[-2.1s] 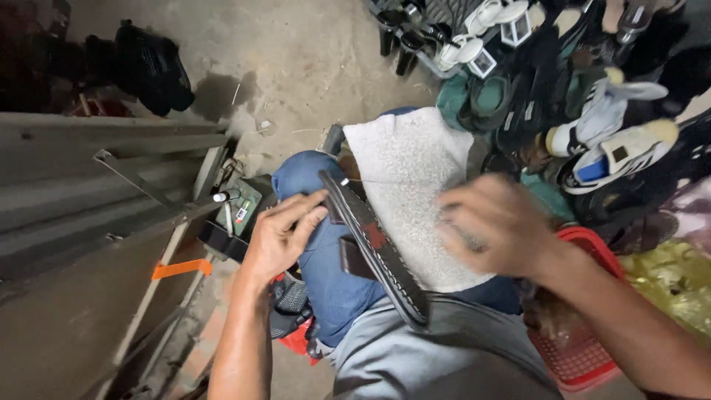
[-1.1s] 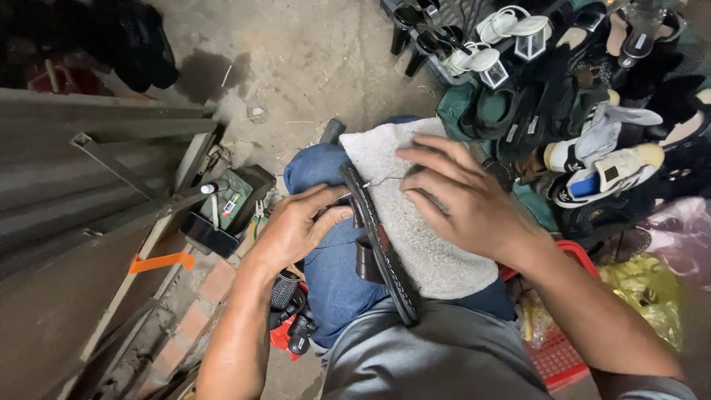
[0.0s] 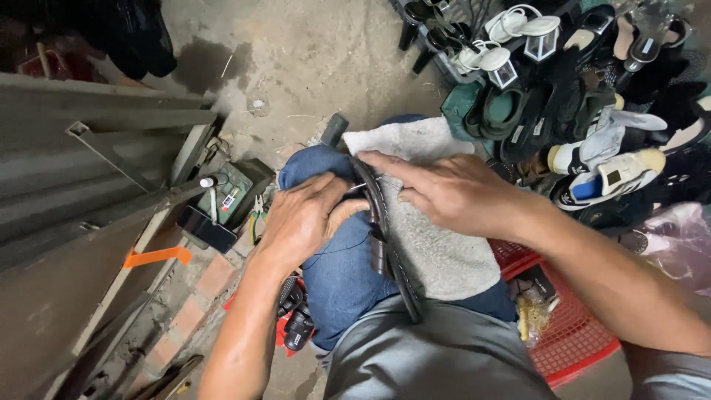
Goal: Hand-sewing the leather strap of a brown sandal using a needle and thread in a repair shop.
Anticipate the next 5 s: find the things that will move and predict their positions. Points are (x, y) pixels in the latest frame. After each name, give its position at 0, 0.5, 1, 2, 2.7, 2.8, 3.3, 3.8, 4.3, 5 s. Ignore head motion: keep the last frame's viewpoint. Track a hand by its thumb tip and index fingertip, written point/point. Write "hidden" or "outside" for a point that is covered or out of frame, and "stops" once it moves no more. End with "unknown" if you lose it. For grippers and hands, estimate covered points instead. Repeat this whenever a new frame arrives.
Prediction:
sewing awl needle: (353, 189) (346, 197) (338, 198) (320, 202) (320, 217) (322, 213) (315, 205) (347, 279) (291, 226) (366, 197)
dark sewing thread: hidden hidden hidden (346, 228) (336, 237) (336, 236) (340, 233) (351, 228) (406, 190) (425, 206)
left hand: (363, 206)/(351, 196) (365, 205)/(328, 216) (380, 199)/(351, 206) (323, 206)/(307, 232) (331, 225)/(315, 232) (328, 228)/(310, 235) (337, 194)/(339, 182) (368, 253)/(364, 275) (311, 203)/(305, 210) (355, 206)/(362, 182)
right hand: (409, 192)/(370, 160) (409, 176)/(356, 169) (400, 201)/(362, 173) (454, 230)/(444, 238) (333, 203)/(324, 199) (332, 198)/(334, 196) (335, 187)/(339, 180) (383, 197)/(389, 164) (427, 209)/(425, 216) (458, 238)/(465, 258)

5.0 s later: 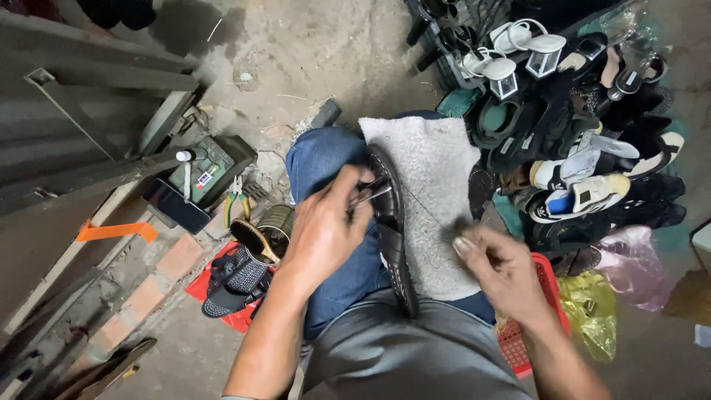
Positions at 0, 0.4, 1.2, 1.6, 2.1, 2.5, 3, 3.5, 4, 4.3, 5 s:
brown leather sandal: (392, 230) (390, 231) (403, 233) (407, 230) (392, 238) (388, 239) (386, 238) (386, 238) (388, 230) (393, 230) (416, 233)
sewing awl needle: (372, 194) (358, 202) (381, 185) (391, 180) (273, 292) (274, 338) (130, 312) (285, 249) (373, 214) (384, 213) (352, 227)
dark sewing thread: (427, 209) hidden hidden hidden (333, 220) (333, 249) (330, 217) (344, 191) (457, 199) (459, 205) (446, 184)
left hand: (359, 202)/(370, 178) (351, 205)/(368, 195) (380, 190)/(372, 194) (389, 191)/(388, 185) (304, 289)/(310, 275) (311, 338)/(316, 327) (154, 304)/(151, 297) (302, 234)/(290, 204) (364, 206)/(384, 189) (372, 207)/(390, 195) (389, 220)/(373, 208)
right hand: (457, 244)/(461, 265) (392, 215)/(401, 173) (421, 208)/(424, 173) (422, 208)/(424, 175) (398, 242)/(406, 219) (402, 229)/(418, 237) (451, 210)/(446, 219) (482, 158)/(478, 185) (530, 196)/(534, 223) (513, 211)/(518, 233) (470, 253)/(483, 223)

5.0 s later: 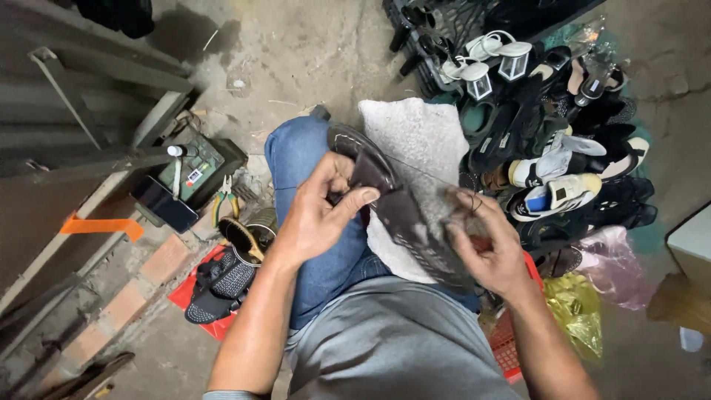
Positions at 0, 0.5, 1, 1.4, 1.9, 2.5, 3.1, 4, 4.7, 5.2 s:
brown leather sandal: (398, 207) (496, 190) (492, 185) (494, 186) (496, 186) (500, 186) (436, 248) (435, 245) (434, 251) (444, 248)
sewing awl needle: (337, 197) (400, 205) (397, 177) (432, 170) (427, 172) (432, 170) (387, 187) (397, 172) (396, 177) (409, 179)
dark sewing thread: (428, 174) (307, 204) (307, 204) (307, 204) (307, 204) (307, 204) hidden hidden hidden hidden
left hand: (372, 189)/(356, 179) (421, 204)/(418, 192) (387, 215)/(388, 177) (414, 207)/(427, 178) (412, 207)/(424, 175) (413, 204)/(428, 174) (383, 190)/(408, 172) (391, 190)/(398, 174) (387, 186)/(400, 173) (406, 182)/(422, 168)
right hand: (450, 227)/(460, 196) (498, 189)/(489, 184) (514, 181)/(484, 163) (515, 183)/(488, 164) (518, 184)/(488, 164) (520, 184)/(489, 166) (423, 267)/(425, 214) (466, 240)/(442, 205) (457, 240)/(443, 213) (457, 239)/(451, 214)

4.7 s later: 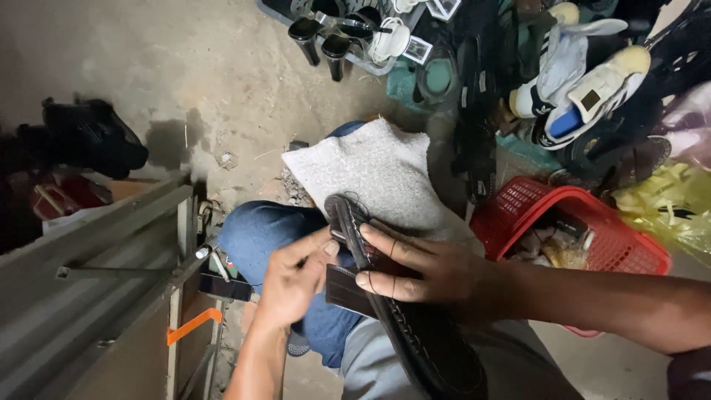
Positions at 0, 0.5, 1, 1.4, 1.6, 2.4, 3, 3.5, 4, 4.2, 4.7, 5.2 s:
brown leather sandal: (394, 302) (394, 305) (347, 305) (344, 302) (343, 301) (344, 304) (347, 301) (347, 272) (332, 261) (347, 283) (333, 313) (332, 293)
sewing awl needle: (336, 236) (338, 244) (319, 247) (305, 249) (298, 250) (298, 261) (298, 254) (298, 247) (256, 274) (269, 266) (264, 272) (268, 283)
dark sewing thread: hidden hidden hidden hidden (356, 215) (365, 269) hidden hidden hidden hidden (285, 280) hidden
left hand: (330, 250)/(339, 229) (338, 247)/(346, 226) (287, 266)/(295, 247) (286, 274)/(292, 257) (287, 272)/(292, 255) (287, 272)/(300, 267) (308, 262)/(304, 255) (315, 255)/(288, 258) (271, 269)/(250, 297) (277, 269)/(262, 285) (268, 272)/(262, 294) (280, 279)/(268, 291)
right hand: (397, 299)/(364, 287) (393, 303)/(359, 299) (355, 309)/(320, 309) (389, 283)/(372, 265) (453, 148)/(464, 126) (337, 262)/(325, 262) (349, 245)/(299, 230) (354, 223)/(306, 219) (344, 232)/(315, 214) (380, 266)/(361, 263) (283, 269)/(275, 252) (278, 245)/(281, 243)

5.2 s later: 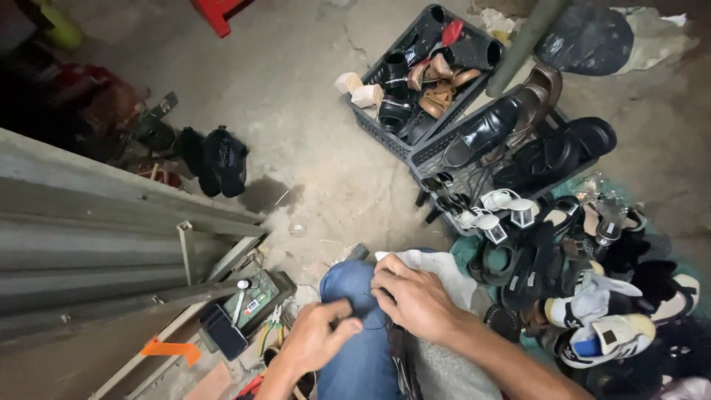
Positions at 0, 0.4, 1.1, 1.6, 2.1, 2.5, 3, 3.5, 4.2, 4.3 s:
brown leather sandal: (400, 353) (403, 355) (395, 337) (398, 338) (399, 334) (397, 361) (463, 363) (469, 362) (404, 355) (403, 356)
sewing awl needle: (347, 319) (344, 297) (347, 320) (352, 318) (392, 317) (383, 314) (407, 307) (424, 310) (190, 382) (166, 387)
dark sewing thread: hidden hidden hidden hidden hidden hidden (330, 326) (330, 326) (355, 314) (352, 319)
left hand: (364, 318)/(336, 328) (365, 298)/(369, 304) (365, 319)/(351, 341) (363, 317)/(368, 310) (378, 327)/(387, 318) (372, 314)/(378, 297) (398, 309)/(407, 293) (407, 308)/(413, 297) (219, 369)/(224, 360) (195, 371)/(196, 367)
right hand: (376, 292)/(378, 293) (378, 293)/(380, 293) (386, 312)/(390, 280) (439, 317)/(440, 333) (447, 353)/(458, 373) (401, 398)/(394, 372) outside/(493, 359) outside/(505, 362) (426, 389)/(421, 364) (431, 381)/(428, 351)

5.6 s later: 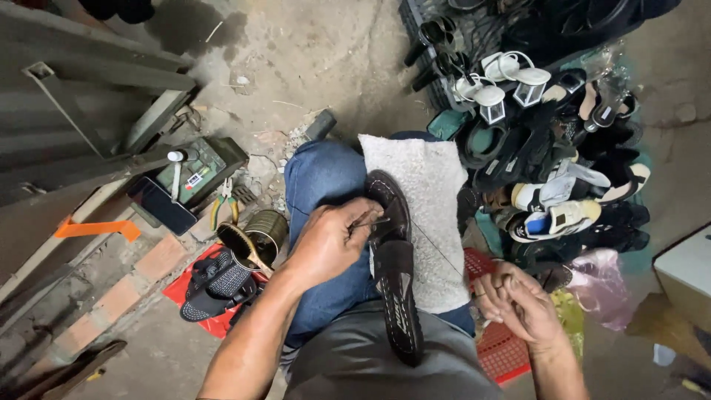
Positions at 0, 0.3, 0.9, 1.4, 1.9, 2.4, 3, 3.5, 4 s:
brown leather sandal: (394, 264) (393, 262) (405, 259) (425, 253) (447, 249) (453, 242) (449, 245) (455, 242) (470, 231)
sewing awl needle: (372, 222) (370, 235) (375, 212) (371, 226) (384, 214) (395, 203) hidden hidden hidden
dark sewing thread: (439, 253) (421, 219) hidden hidden hidden hidden hidden hidden hidden
left hand: (365, 226)/(382, 208) (375, 240)/(374, 193) (371, 222)/(366, 180) (357, 258)/(368, 226) (366, 244)/(374, 209) (377, 228)/(388, 219) (376, 230)/(372, 232) (380, 222)/(372, 233) (391, 226)/(390, 234)
right hand: (509, 282)/(503, 300) (431, 272)/(441, 235) (409, 284)/(411, 278) (398, 292)/(436, 250) (432, 299)/(501, 251) (443, 285)/(497, 238) (433, 294)/(496, 241) (451, 292)/(492, 244) (462, 274)/(515, 215)

